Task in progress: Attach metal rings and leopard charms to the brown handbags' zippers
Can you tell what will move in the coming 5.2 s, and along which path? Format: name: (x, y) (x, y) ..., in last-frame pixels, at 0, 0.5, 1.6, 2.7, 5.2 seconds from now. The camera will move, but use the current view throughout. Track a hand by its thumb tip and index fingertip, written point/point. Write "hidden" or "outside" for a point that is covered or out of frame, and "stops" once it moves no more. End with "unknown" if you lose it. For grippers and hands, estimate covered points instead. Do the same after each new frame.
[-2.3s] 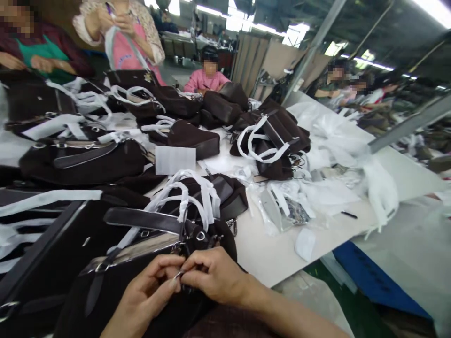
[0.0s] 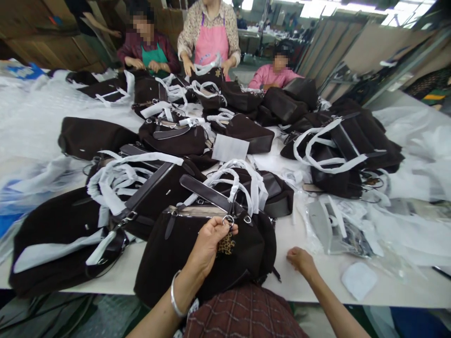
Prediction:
leopard charm with metal ring and braided cord: (227, 239) (218, 239) (218, 230) (218, 230) hidden
left hand: (230, 224)/(226, 225) (224, 221)/(220, 222) (199, 222)/(200, 224) (304, 208)/(300, 211) unknown
right hand: (287, 254)/(287, 257) (282, 230)/(287, 228) (282, 215)/(282, 216) (288, 222)/(289, 222) unknown

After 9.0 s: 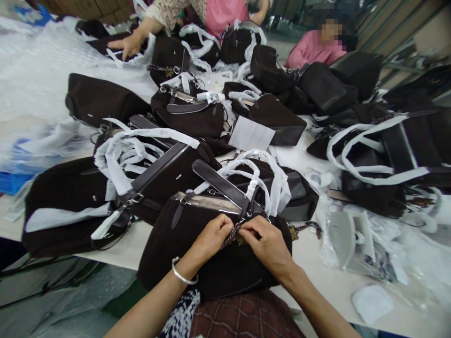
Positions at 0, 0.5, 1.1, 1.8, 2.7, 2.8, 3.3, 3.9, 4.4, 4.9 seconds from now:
left hand: (234, 224)/(233, 231) (235, 225)/(236, 229) (238, 229)/(240, 229) (231, 240)/(236, 235) (233, 239)/(239, 234) (234, 239)/(241, 234) (244, 227)/(241, 230) (242, 223)/(237, 230) (235, 221)/(234, 230) (240, 224)/(242, 225)
right hand: (245, 229)/(243, 232) (244, 234)/(244, 237) (251, 230)/(249, 235) (244, 237)/(241, 241) (245, 236)/(245, 243) (245, 235)/(245, 242) (247, 233)/(245, 239) (246, 228)/(244, 233) (242, 231)/(239, 223) (244, 229)/(241, 232)

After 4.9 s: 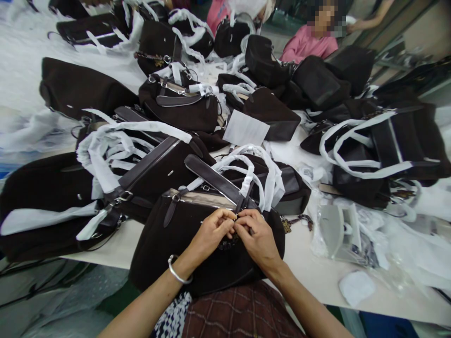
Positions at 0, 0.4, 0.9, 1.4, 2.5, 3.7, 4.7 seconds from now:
right hand: (238, 225)/(235, 227) (238, 224)/(236, 227) (248, 225)/(247, 219) (248, 222)/(241, 211) (248, 216)/(248, 210) (247, 218)/(241, 211) (246, 218)/(241, 214)

